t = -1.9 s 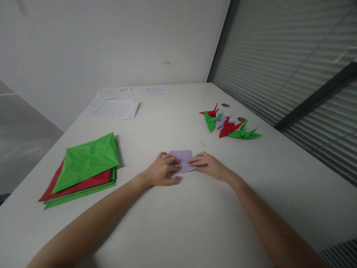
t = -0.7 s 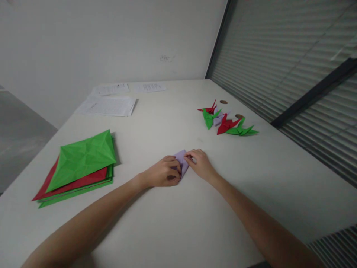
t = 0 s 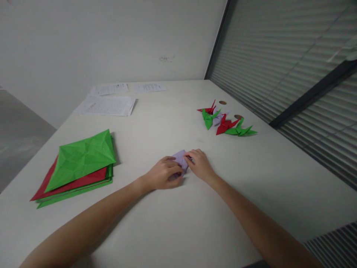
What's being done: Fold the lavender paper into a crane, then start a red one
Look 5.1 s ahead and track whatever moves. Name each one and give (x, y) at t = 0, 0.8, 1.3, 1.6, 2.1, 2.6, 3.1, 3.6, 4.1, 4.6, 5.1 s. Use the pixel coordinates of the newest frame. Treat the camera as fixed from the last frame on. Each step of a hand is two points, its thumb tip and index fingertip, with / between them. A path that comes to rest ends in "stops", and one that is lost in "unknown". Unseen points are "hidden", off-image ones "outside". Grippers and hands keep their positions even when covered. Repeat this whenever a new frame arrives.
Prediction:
left hand: (182, 178)/(183, 177) (179, 177)/(183, 179) (178, 181)/(182, 186) (173, 183)/(186, 184) (177, 184)/(186, 187) (178, 186)/(184, 188) (178, 184)/(185, 186) (178, 183)/(189, 182) (179, 183)/(192, 177) stops
right hand: (185, 157)/(183, 159) (184, 157)/(183, 159) (184, 157)/(183, 159) (186, 156)/(184, 158) (186, 156)/(184, 158) (186, 156)/(184, 157) (186, 156)/(184, 157) (186, 157)/(183, 157) (186, 157)/(183, 157) (189, 155)/(189, 152) (192, 157)/(193, 150)

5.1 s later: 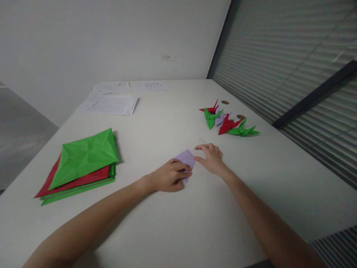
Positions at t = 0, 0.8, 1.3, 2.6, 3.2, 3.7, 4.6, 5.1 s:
left hand: (181, 182)/(194, 177) (190, 180)/(185, 166) (190, 184)/(187, 172) (183, 170)/(183, 160) stops
right hand: (194, 157)/(195, 149) (192, 156)/(190, 152) (193, 157)/(194, 153) (190, 164)/(180, 160) stops

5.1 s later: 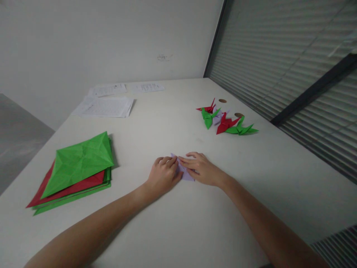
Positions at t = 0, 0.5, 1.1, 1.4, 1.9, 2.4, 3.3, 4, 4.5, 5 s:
folded lavender origami paper: (183, 170) (183, 170) (184, 170) (184, 169) (185, 169) (185, 167) (182, 163) stops
left hand: (181, 172)/(180, 164) (181, 172)/(180, 164) (181, 172)/(182, 162) (181, 172)/(183, 163) (182, 172)/(183, 162) (185, 177)/(187, 164) (182, 176)/(185, 172) (180, 170)/(183, 169) (177, 167)/(182, 157) (178, 166)/(185, 162)
right hand: (186, 169)/(177, 163) (184, 166)/(177, 161) (186, 168)/(179, 165) (189, 173)/(184, 167) (191, 176)/(192, 175) (188, 177)/(187, 171) (190, 171)/(185, 170) (187, 165)/(188, 166) (185, 162)/(188, 164) (184, 162)/(188, 164)

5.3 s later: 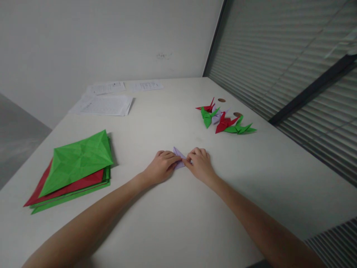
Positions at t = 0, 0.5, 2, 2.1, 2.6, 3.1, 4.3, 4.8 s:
folded lavender origami paper: (179, 159) (180, 159) (181, 159) (181, 158) (179, 158) (181, 164) (183, 165) (180, 159)
left hand: (177, 164)/(183, 161) (178, 166)/(182, 165) (179, 168)/(180, 165) (179, 168)/(180, 165) (181, 174)/(181, 164) (181, 162)/(181, 163) (176, 162)/(175, 155) (179, 169)/(183, 161)
right hand: (183, 160)/(187, 163) (183, 160)/(187, 162) (188, 159)/(196, 158) (189, 158)/(196, 157) (184, 164)/(182, 165) (187, 163)/(185, 163) (187, 158)/(187, 156) (186, 158)/(183, 158)

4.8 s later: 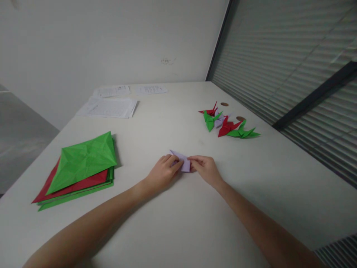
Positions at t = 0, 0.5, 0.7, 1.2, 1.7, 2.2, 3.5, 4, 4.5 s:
left hand: (181, 171)/(185, 164) (182, 173)/(186, 167) (181, 174)/(186, 167) (180, 170)/(180, 169) (178, 168)/(183, 164) (177, 166)/(184, 161) (178, 167)/(183, 166) stops
right hand: (188, 161)/(186, 161) (188, 168)/(182, 167) (188, 170)/(185, 170) (186, 166)/(186, 166) (184, 165)/(186, 166) (184, 163)/(188, 167) stops

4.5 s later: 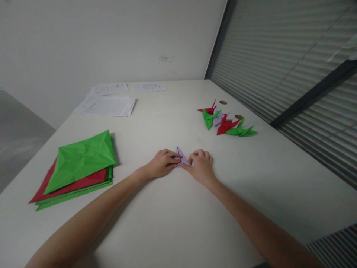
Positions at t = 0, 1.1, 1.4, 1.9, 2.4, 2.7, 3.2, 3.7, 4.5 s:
folded lavender origami paper: (181, 158) (181, 158) (182, 158) (182, 159) (180, 160) (180, 163) (187, 162) (182, 160) (181, 157)
left hand: (178, 166)/(182, 163) (177, 166)/(183, 164) (178, 169)/(182, 168) (174, 171)/(181, 170) (179, 174)/(185, 164) (181, 175)/(182, 165) (182, 181)/(185, 175) (176, 166)/(179, 165) (179, 171)/(181, 158)
right hand: (180, 162)/(189, 165) (185, 162)/(189, 154) (190, 161)/(191, 153) (186, 166)/(183, 163) (188, 164)/(184, 168) (186, 168)/(186, 166) (191, 161)/(188, 157) (187, 166)/(183, 160) (188, 165)/(184, 166)

